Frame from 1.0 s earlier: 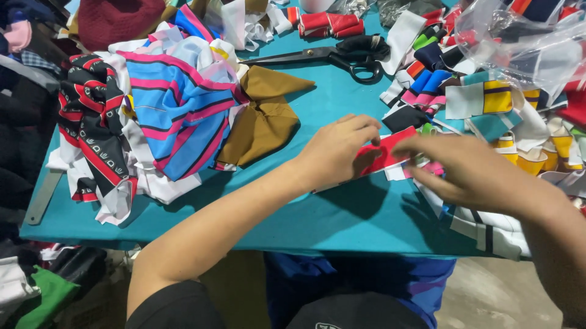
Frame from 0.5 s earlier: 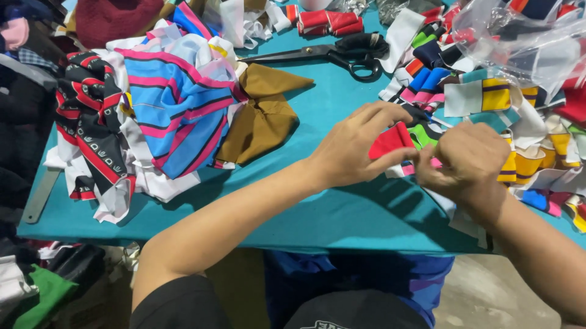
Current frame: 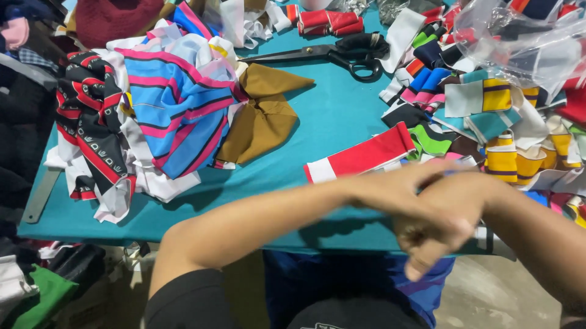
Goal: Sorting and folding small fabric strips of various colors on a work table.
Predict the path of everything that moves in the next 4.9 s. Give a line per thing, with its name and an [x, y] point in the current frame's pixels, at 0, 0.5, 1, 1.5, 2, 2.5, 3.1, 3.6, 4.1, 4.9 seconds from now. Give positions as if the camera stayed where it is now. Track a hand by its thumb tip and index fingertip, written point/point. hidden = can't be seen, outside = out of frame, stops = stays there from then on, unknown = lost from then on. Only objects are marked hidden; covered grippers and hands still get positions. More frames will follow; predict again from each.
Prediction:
red fabric strip with white ends: [360, 155] [360, 155] [374, 151] [385, 151] [343, 163] [301, 176] [300, 177] [327, 166] [322, 168] [371, 154]
left hand: [448, 207]/[466, 155] [440, 176]/[456, 152] [369, 149]/[381, 140] [377, 162]/[387, 146] [330, 160]/[334, 150] [309, 143]/[323, 137] [325, 180]/[324, 159] [323, 188]/[322, 168] [318, 189]/[313, 177] [361, 157]/[374, 154]
right hand: [417, 267]/[443, 248] [384, 198]/[389, 200] [420, 129]/[424, 118] [409, 137]/[411, 135] [375, 143]/[370, 129] [327, 162]/[322, 145] [343, 158]/[342, 148] [361, 155]/[363, 151] [361, 157]/[364, 160] [389, 145]/[391, 143]

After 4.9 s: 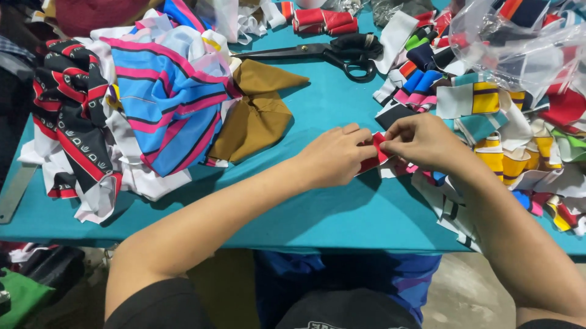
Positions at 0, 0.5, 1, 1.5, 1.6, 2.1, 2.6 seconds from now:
red fabric strip with white ends: [373, 154] [358, 158] [355, 161] [354, 163] [354, 163] [362, 148] [362, 148]
left hand: [356, 157]/[368, 155] [346, 155]/[353, 161] [352, 145]/[361, 127] [357, 150]/[367, 131] [357, 151]/[360, 144] [361, 140]/[363, 134] [360, 143]/[363, 134]
right hand: [383, 146]/[385, 144] [367, 150]/[369, 147] [370, 156]/[368, 149] [369, 157]/[369, 145] [369, 157]/[369, 145] [364, 141]/[365, 127] [365, 141]/[361, 135]

